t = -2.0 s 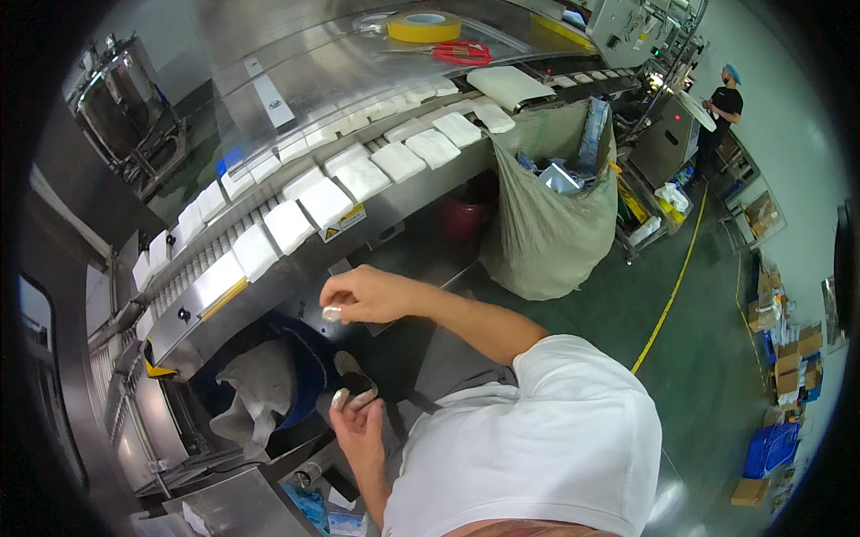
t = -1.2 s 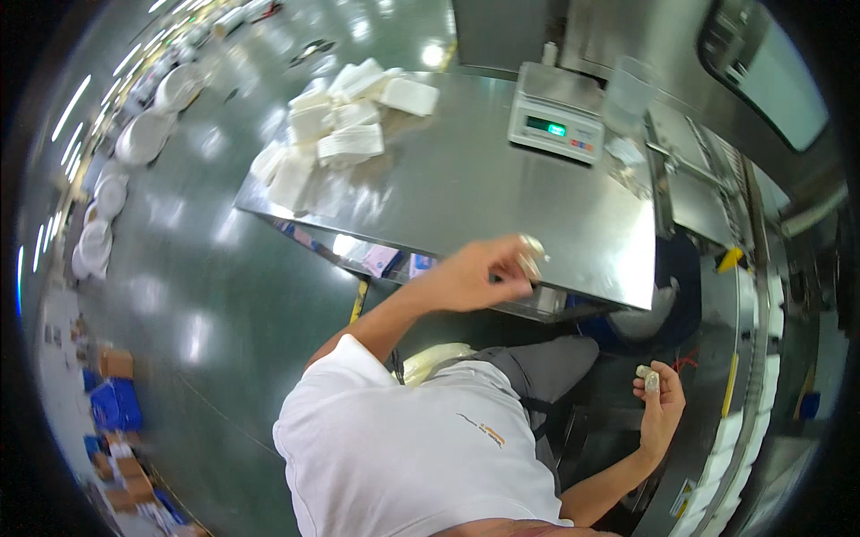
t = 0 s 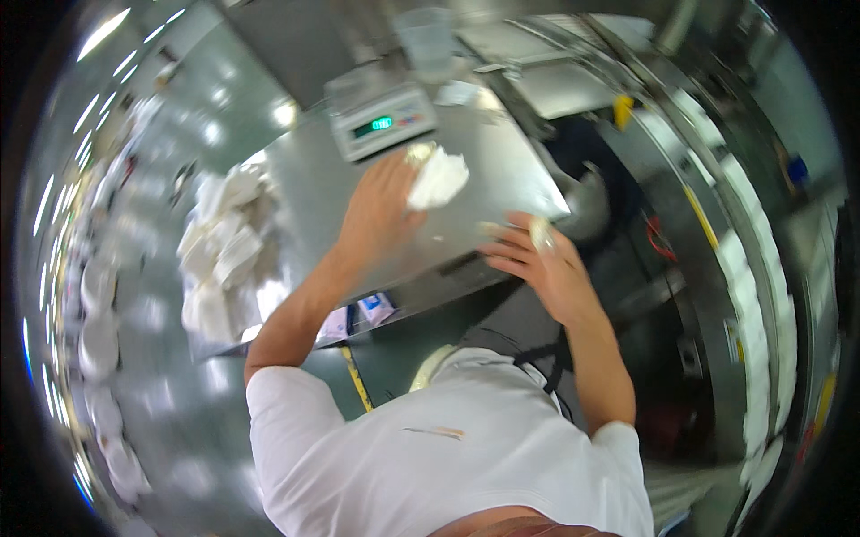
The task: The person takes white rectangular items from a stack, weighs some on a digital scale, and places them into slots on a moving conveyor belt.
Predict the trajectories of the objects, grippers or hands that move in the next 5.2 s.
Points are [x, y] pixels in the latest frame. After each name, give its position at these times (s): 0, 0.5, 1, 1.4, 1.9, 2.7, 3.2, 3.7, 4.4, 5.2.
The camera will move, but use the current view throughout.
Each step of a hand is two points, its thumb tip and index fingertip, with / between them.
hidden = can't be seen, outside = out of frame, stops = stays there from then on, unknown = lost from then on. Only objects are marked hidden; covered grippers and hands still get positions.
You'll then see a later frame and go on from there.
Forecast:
white folded wipe stack: [442, 180] [618, 291] [608, 283] [601, 274] [654, 292] [687, 390] [676, 371] [695, 349] [779, 281] hidden
white folded wipe stack: [433, 176] [589, 278] [565, 258] [514, 195] [483, 204] [483, 204] [483, 204] [483, 204] [483, 204] [462, 201]
left hand: [414, 205]/[414, 157] [539, 293]/[585, 250] [537, 281]/[577, 233] [504, 203]/[508, 175] [483, 243]/[494, 181] [646, 348]/[649, 329] [643, 346]/[649, 326] [654, 336]/[664, 297] [591, 323]/[606, 288] [471, 254]/[463, 180]
right hand: [535, 234]/[511, 218] [586, 282]/[579, 261] [564, 264]/[555, 243] [592, 294]/[587, 263] [626, 320]/[639, 289] [660, 378]/[678, 368] [640, 368]/[650, 354] [674, 352]/[677, 341] [772, 285]/[776, 289] [561, 264]/[549, 255]

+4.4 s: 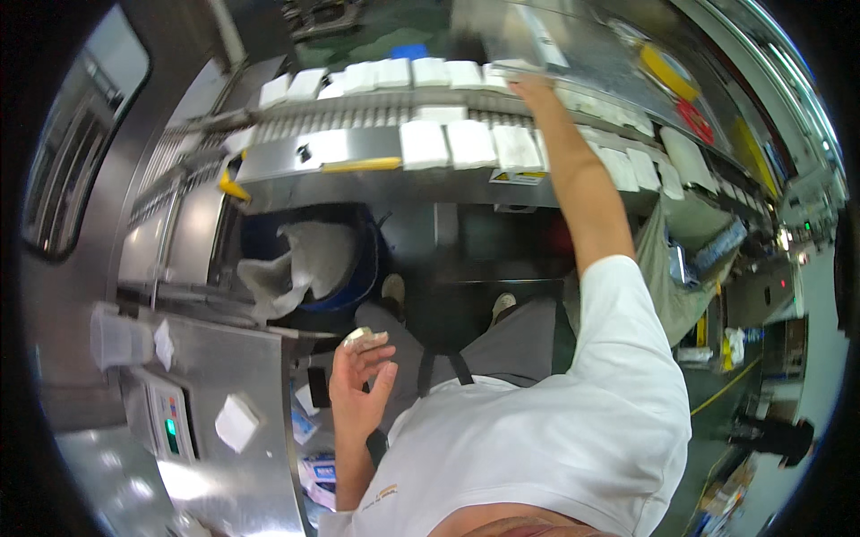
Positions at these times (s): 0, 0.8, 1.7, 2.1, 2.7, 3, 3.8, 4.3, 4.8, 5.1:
white folded wipe stack: [236, 423] [239, 427] [430, 344] [467, 314] [467, 309] [464, 250] [520, 75] hidden hidden hidden
white folded wipe stack: hidden hidden hidden hidden hidden hidden hidden [438, 114] [403, 258] [421, 267]
left hand: [392, 369]/[368, 336] [292, 424]/[229, 399] [398, 352]/[375, 319] [449, 321]/[426, 286] [462, 314]/[433, 279] [447, 261]/[412, 223] [385, 329]/[365, 318] [373, 335]/[354, 323] [396, 271]/[370, 240] [413, 273]/[385, 244]
right hand: [511, 84]/[519, 80] [331, 358]/[322, 356] [443, 347]/[442, 317] [503, 347]/[510, 290] [494, 312]/[493, 290] [496, 245]/[489, 234] [476, 102]/[487, 116] [437, 100]/[447, 107] [416, 247]/[420, 226] [439, 273]/[428, 247]

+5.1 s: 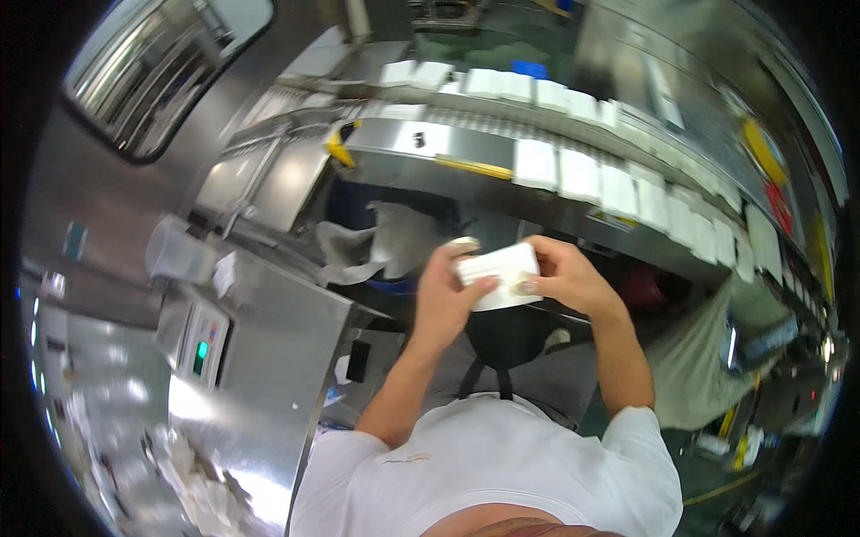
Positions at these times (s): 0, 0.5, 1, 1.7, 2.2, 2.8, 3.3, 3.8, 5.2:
white folded wipe stack: [500, 277] [476, 122] [497, 126] hidden hidden hidden hidden hidden hidden
white folded wipe stack: hidden hidden hidden hidden hidden [225, 513] [225, 500] [220, 494] [273, 341]
left hand: [493, 280]/[472, 246] [458, 284]/[429, 255] [443, 339]/[425, 318] [491, 357]/[477, 328] [450, 376]/[429, 341] [249, 504]/[225, 496] [244, 514]/[215, 496] [237, 494]/[215, 491] [298, 406]/[245, 384]
right hand: [518, 285]/[513, 258] [496, 120]/[489, 121] [473, 96]/[482, 95] [554, 296]/[553, 280] [505, 297]/[500, 282] [463, 306]/[453, 299] [449, 315]/[439, 309] [458, 313]/[448, 308] [276, 310]/[277, 319]

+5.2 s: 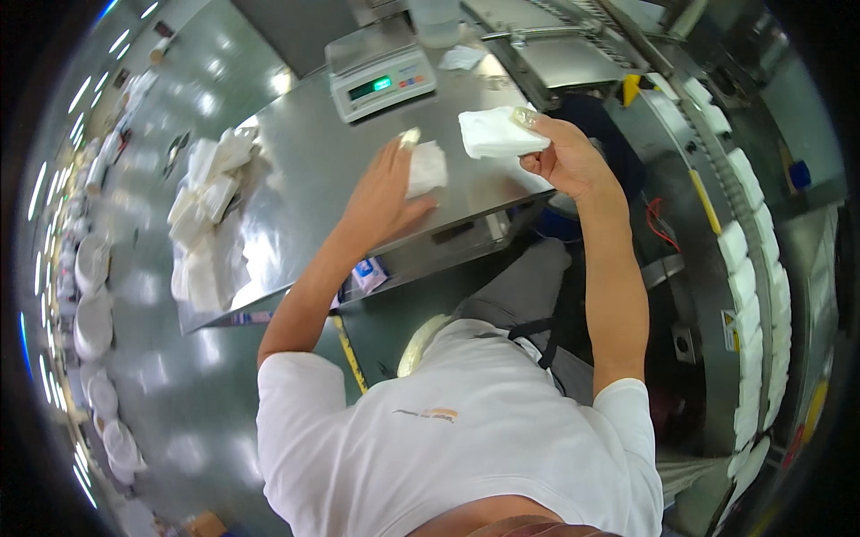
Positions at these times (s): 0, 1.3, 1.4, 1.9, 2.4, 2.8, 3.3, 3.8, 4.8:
white folded wipe stack: [501, 133] [679, 338] [682, 342] [679, 371] [666, 363] [661, 355] [647, 354] [651, 348] [775, 261]
left hand: [431, 200]/[413, 136] [659, 341]/[683, 304] [661, 333]/[688, 305] [672, 318]/[683, 301] [660, 343]/[672, 313] [658, 339]/[671, 307] [641, 343]/[666, 307] [637, 343]/[658, 304] [609, 283]/[613, 249]
right hand: [528, 118]/[512, 125] [683, 392]/[692, 386] [689, 399]/[682, 383] [677, 393]/[691, 374] [659, 382]/[669, 370] [651, 364]/[659, 356] [640, 365]/[648, 352] [643, 358]/[650, 348] [782, 263]/[780, 265]

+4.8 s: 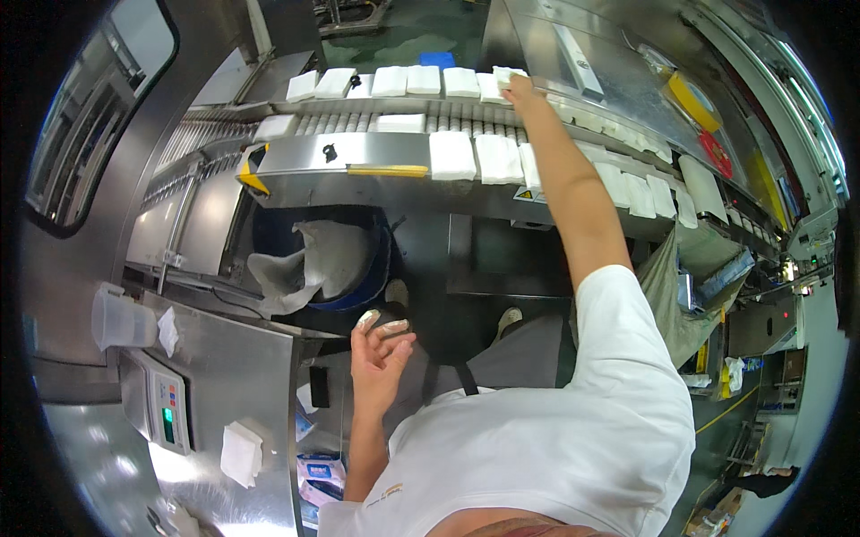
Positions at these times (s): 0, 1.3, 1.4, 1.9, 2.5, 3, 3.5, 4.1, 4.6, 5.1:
white folded wipe stack: [241, 452] [239, 448] [238, 447] [192, 467] [397, 371] [475, 323] [485, 302] [378, 142] [379, 147] [460, 228]
left hand: [405, 344]/[379, 315] [257, 458]/[226, 437] [253, 457]/[225, 437] [183, 477]/[188, 458] [391, 391]/[379, 365] [473, 354]/[450, 309] [466, 309]/[454, 280] [372, 150]/[355, 125] [377, 160]/[345, 131] [435, 213]/[433, 194]
right hand: [518, 74]/[519, 76] [268, 422]/[247, 419] [269, 423]/[248, 417] [256, 441]/[217, 418] [414, 336]/[403, 330] [498, 304]/[487, 301] [499, 299]/[500, 273] [394, 143]/[392, 117] [405, 141]/[401, 130] [494, 224]/[480, 210]

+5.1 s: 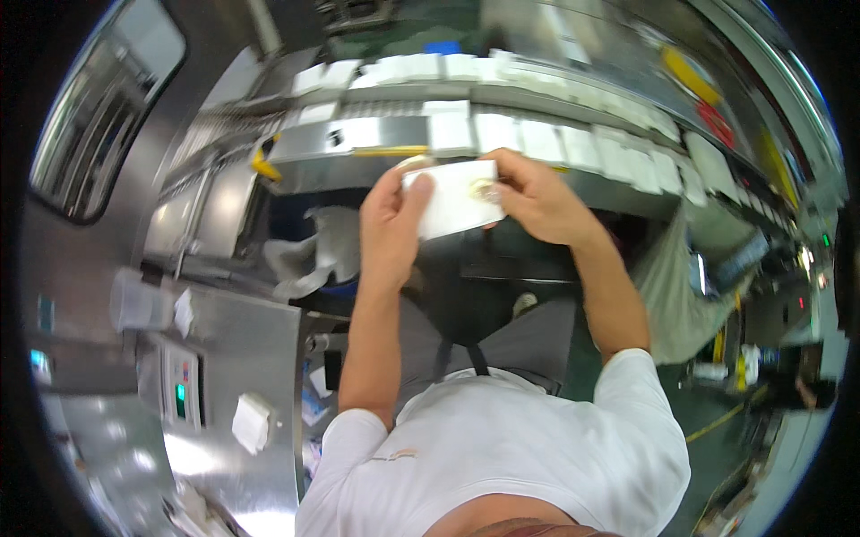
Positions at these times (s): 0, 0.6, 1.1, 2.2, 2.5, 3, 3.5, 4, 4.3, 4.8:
white folded wipe stack: [454, 197] [476, 138] [503, 60] [503, 60] [503, 60] [503, 60] [503, 60] [503, 60] [503, 60] hidden
white folded wipe stack: hidden hidden hidden [408, 114] [443, 88] [419, 187] [403, 244] [417, 252] [420, 236] [470, 172]
white folded wipe stack: hidden hidden hidden hidden hidden hidden [499, 113] [438, 99] [480, 109] hidden
left hand: [429, 183]/[428, 167] [461, 124]/[443, 108] [390, 88]/[363, 83] [418, 305]/[401, 281] [427, 288]/[408, 260] [410, 194]/[396, 178] [395, 249]/[379, 231] [410, 258]/[391, 236] [412, 240]/[394, 219] [434, 194]/[412, 172]
right hand: [487, 192]/[473, 180] [499, 135]/[492, 134] [504, 94]/[519, 102] [421, 112]/[431, 112] [450, 80]/[456, 83] [444, 183]/[435, 172] [500, 114]/[517, 117] [449, 85]/[452, 90] [488, 111]/[488, 112] [493, 171]/[486, 164]

